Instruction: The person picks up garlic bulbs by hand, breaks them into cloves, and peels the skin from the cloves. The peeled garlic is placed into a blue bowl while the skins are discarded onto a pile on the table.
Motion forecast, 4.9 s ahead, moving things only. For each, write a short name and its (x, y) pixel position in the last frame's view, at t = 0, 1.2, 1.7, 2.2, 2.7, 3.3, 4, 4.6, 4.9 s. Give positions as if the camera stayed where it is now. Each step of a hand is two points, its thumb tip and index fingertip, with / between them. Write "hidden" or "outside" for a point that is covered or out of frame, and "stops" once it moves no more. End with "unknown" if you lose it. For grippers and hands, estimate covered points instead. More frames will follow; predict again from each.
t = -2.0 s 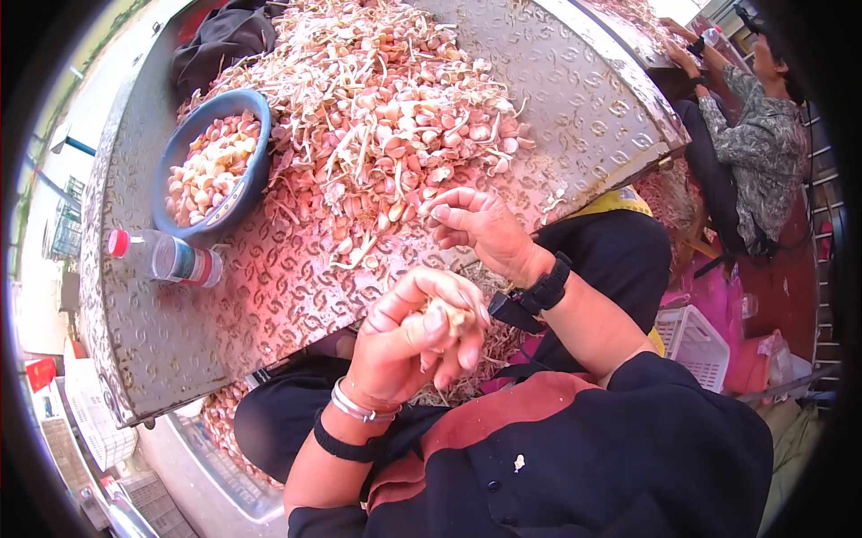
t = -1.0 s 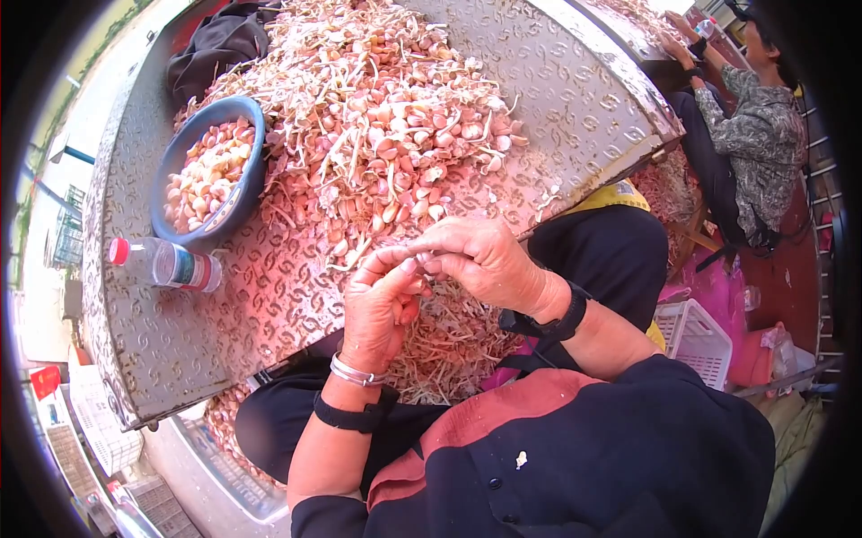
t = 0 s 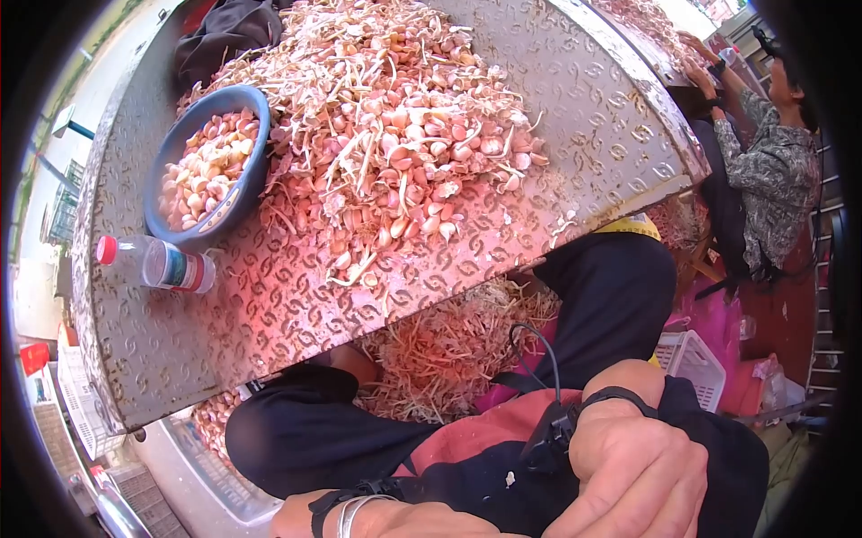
handful of garlic cloves: hidden (427, 318) (461, 397) (472, 452) (484, 510) (448, 426) (419, 424) (297, 498) (221, 466)
garlic clove: hidden hidden (515, 352) (536, 407) (555, 464) (476, 396) (471, 387) hidden hidden
left hand: outside (423, 278)/(421, 268) (499, 374)/(478, 336) unknown
right hand: outside (495, 164)/(495, 152) (539, 365)/(548, 333) unknown

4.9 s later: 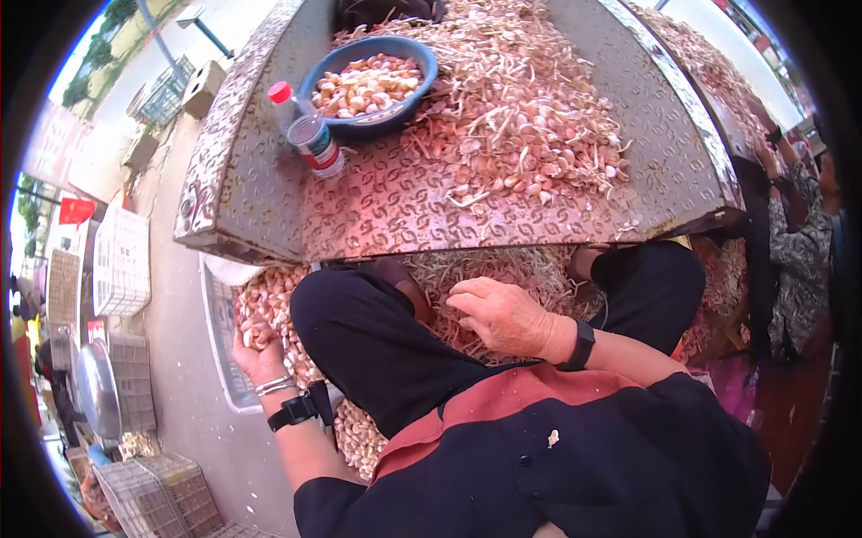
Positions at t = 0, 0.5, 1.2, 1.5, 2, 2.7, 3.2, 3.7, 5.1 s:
garlic clove: hidden hidden (560, 186) (505, 204) hidden hidden hidden hidden hidden
left hand: (237, 324)/(243, 318) (259, 283)/(258, 283) (515, 185)/(517, 188) (509, 183)/(523, 192) (506, 200)/(513, 194) (518, 191)/(525, 181) (511, 192)/(510, 187) (519, 195)/(522, 192) (494, 178)/(509, 186)
right hand: (467, 321)/(459, 303) (548, 209)/(546, 195) (560, 185)/(557, 184) (551, 181)/(547, 169) (541, 193)/(543, 186) (530, 195)/(522, 182) (518, 209)/(519, 190) (525, 207)/(528, 194) (529, 192)/(527, 187)

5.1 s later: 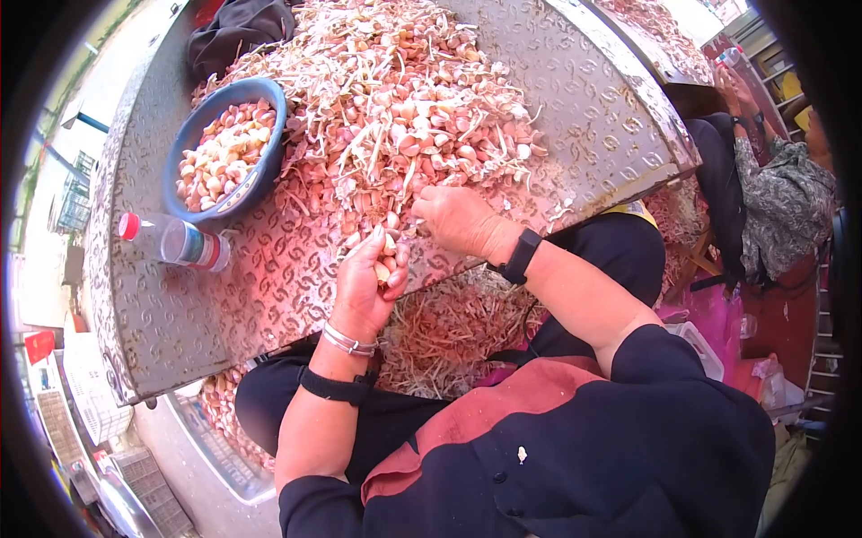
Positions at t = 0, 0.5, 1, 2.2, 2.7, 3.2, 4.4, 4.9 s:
handful of garlic cloves: (385, 262) (395, 268) hidden (428, 261) (425, 254) (411, 244) (452, 299) hidden
garlic clove: hidden (404, 240) (469, 344) hidden hidden hidden hidden hidden
garlic clove: hidden hidden hidden hidden (457, 187) (437, 237) (488, 315) (458, 269)
left hand: (376, 229)/(397, 232) (388, 232)/(409, 229) (455, 355)/(483, 345) (417, 223)/(431, 234) (431, 223)/(431, 208) (442, 247)/(427, 222) (461, 305)/(474, 286) (532, 468)/(563, 439)
right hand: (428, 220)/(424, 214) (426, 235)/(421, 223) (470, 217)/(463, 212) (470, 151)/(466, 140) (468, 182)/(459, 177) (453, 242)/(445, 222) (507, 327)/(514, 308) (593, 457)/(596, 440)

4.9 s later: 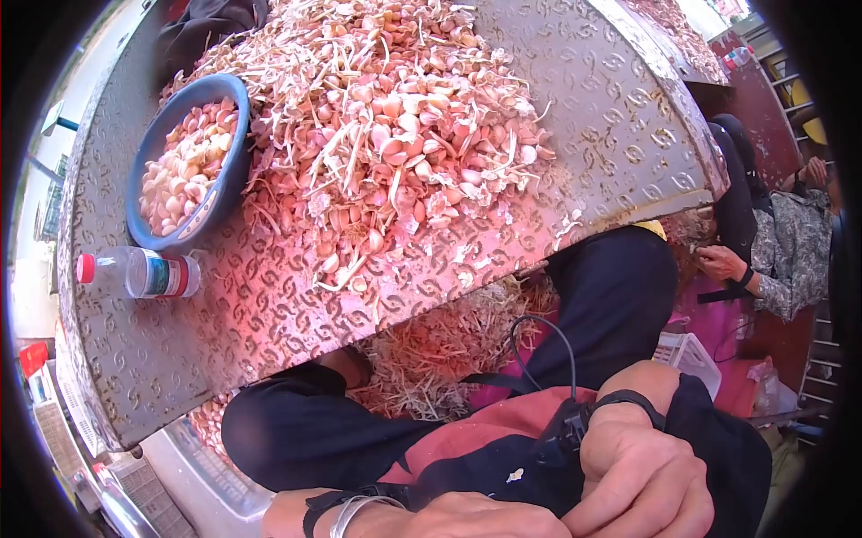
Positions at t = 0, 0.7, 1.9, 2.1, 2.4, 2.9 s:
garlic clove: (457, 364) (418, 283) hidden hidden hidden hidden
left hand: outside (392, 277)/(422, 272) (364, 273)/(385, 257) (363, 282)/(370, 258) (377, 284)/(370, 257) (356, 270)/(365, 265)
right hand: outside (438, 292)/(445, 269) (452, 224)/(446, 208) (492, 165)/(498, 132) (435, 202)/(428, 163) (421, 165)/(409, 150)

